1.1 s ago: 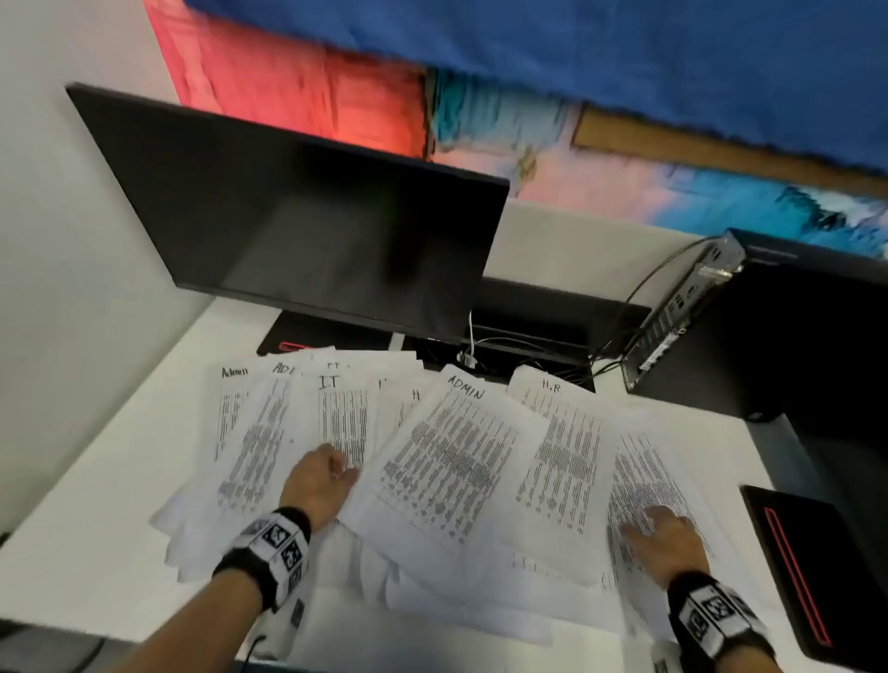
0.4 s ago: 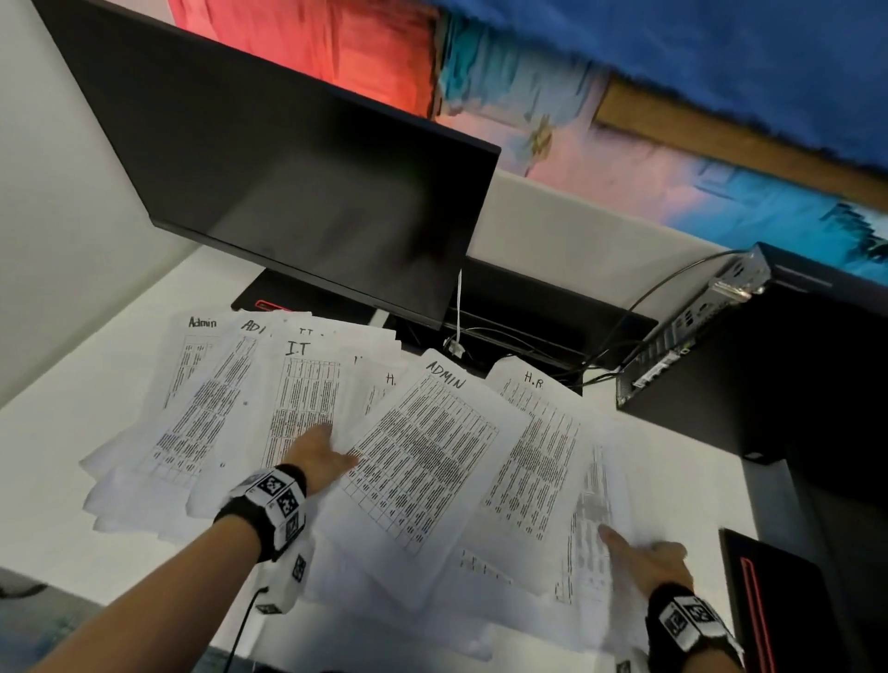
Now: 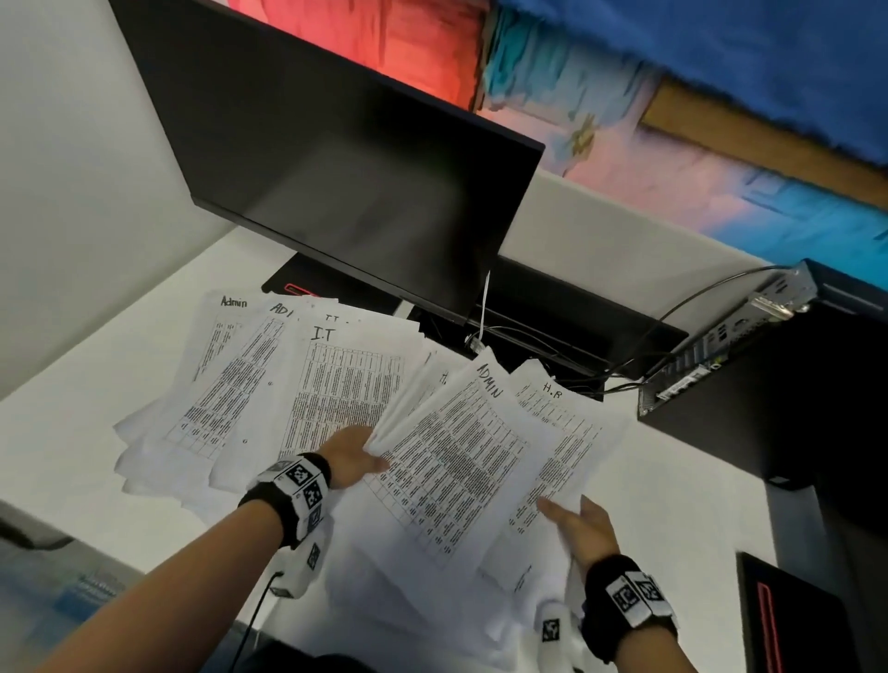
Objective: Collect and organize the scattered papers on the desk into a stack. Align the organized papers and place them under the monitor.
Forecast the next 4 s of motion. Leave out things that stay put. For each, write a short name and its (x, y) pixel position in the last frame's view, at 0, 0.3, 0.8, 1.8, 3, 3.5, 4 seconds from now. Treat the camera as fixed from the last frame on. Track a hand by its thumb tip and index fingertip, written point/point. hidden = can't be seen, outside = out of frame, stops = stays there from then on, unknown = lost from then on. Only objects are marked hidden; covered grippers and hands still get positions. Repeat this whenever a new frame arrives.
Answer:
stack of printed white papers: (437, 472) (423, 450) (422, 465) (342, 435) (371, 330) (365, 266) (388, 301)
left hand: (389, 464)/(378, 462) (343, 430)/(335, 433) (339, 416)/(321, 411) (287, 377)/(259, 363) (313, 293)/(305, 244) (274, 235)/(284, 212) (276, 293)/(283, 272)
right hand: (529, 498)/(557, 499) (641, 459)/(641, 452) (491, 494)/(492, 490) (390, 443)/(423, 439) (412, 365)/(428, 336) (421, 362)/(453, 371) (475, 338)/(491, 316)

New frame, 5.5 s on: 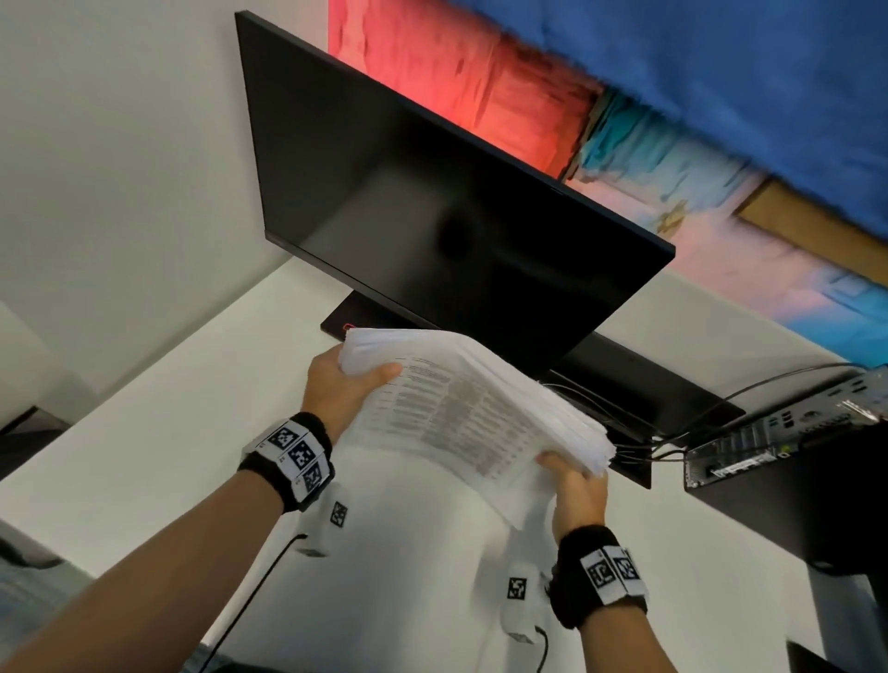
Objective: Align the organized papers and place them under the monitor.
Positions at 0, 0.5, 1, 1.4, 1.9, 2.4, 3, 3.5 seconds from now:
stack of printed white papers: (469, 413) (468, 405) (466, 407) (470, 404) (465, 406) (464, 396) (404, 382) (252, 438)
left hand: (402, 369)/(388, 348) (408, 391)/(394, 367) (379, 308)/(374, 336) (405, 343)/(371, 322) (395, 381)/(370, 346) (394, 338)/(376, 325) (350, 358)/(291, 344) (198, 429)/(196, 425)
right hand: (540, 460)/(552, 430) (544, 460)/(554, 426) (549, 449)/(621, 398) (553, 449)/(581, 415) (547, 463)/(561, 429) (557, 435)/(600, 389) (475, 465)/(468, 452) (360, 511)/(372, 509)

